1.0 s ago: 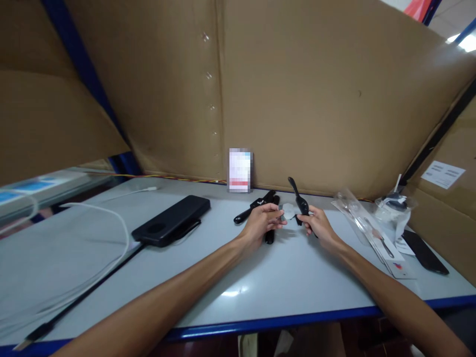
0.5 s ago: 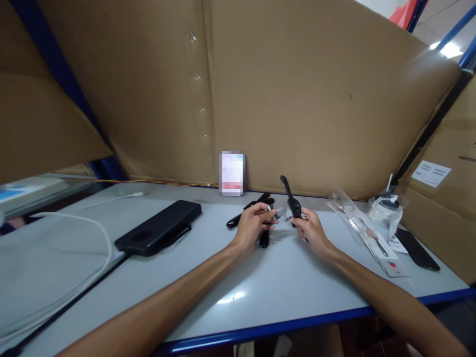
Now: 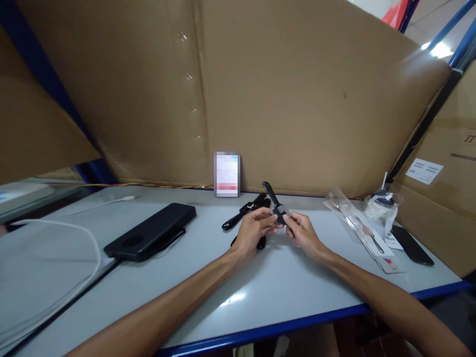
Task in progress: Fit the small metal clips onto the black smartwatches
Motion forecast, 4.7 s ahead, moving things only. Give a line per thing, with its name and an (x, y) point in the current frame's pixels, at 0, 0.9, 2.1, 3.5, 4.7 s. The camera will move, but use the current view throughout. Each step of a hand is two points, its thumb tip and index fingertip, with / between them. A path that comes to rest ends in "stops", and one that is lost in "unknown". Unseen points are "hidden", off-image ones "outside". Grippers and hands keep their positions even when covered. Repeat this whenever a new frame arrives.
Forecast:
black smartwatch: (280, 212) (276, 221) (275, 222) (304, 197) (303, 200)
small metal clip: (280, 210) (279, 218) (278, 220) (306, 195) (305, 197)
left hand: (282, 216)/(274, 216) (282, 211)/(274, 223) (280, 211)/(274, 221) (287, 221)/(285, 217) (290, 227)/(288, 224)
right hand: (280, 215)/(287, 225) (278, 219)/(285, 235) (275, 222)/(280, 235) (306, 197)/(306, 208) (305, 199)/(305, 209)

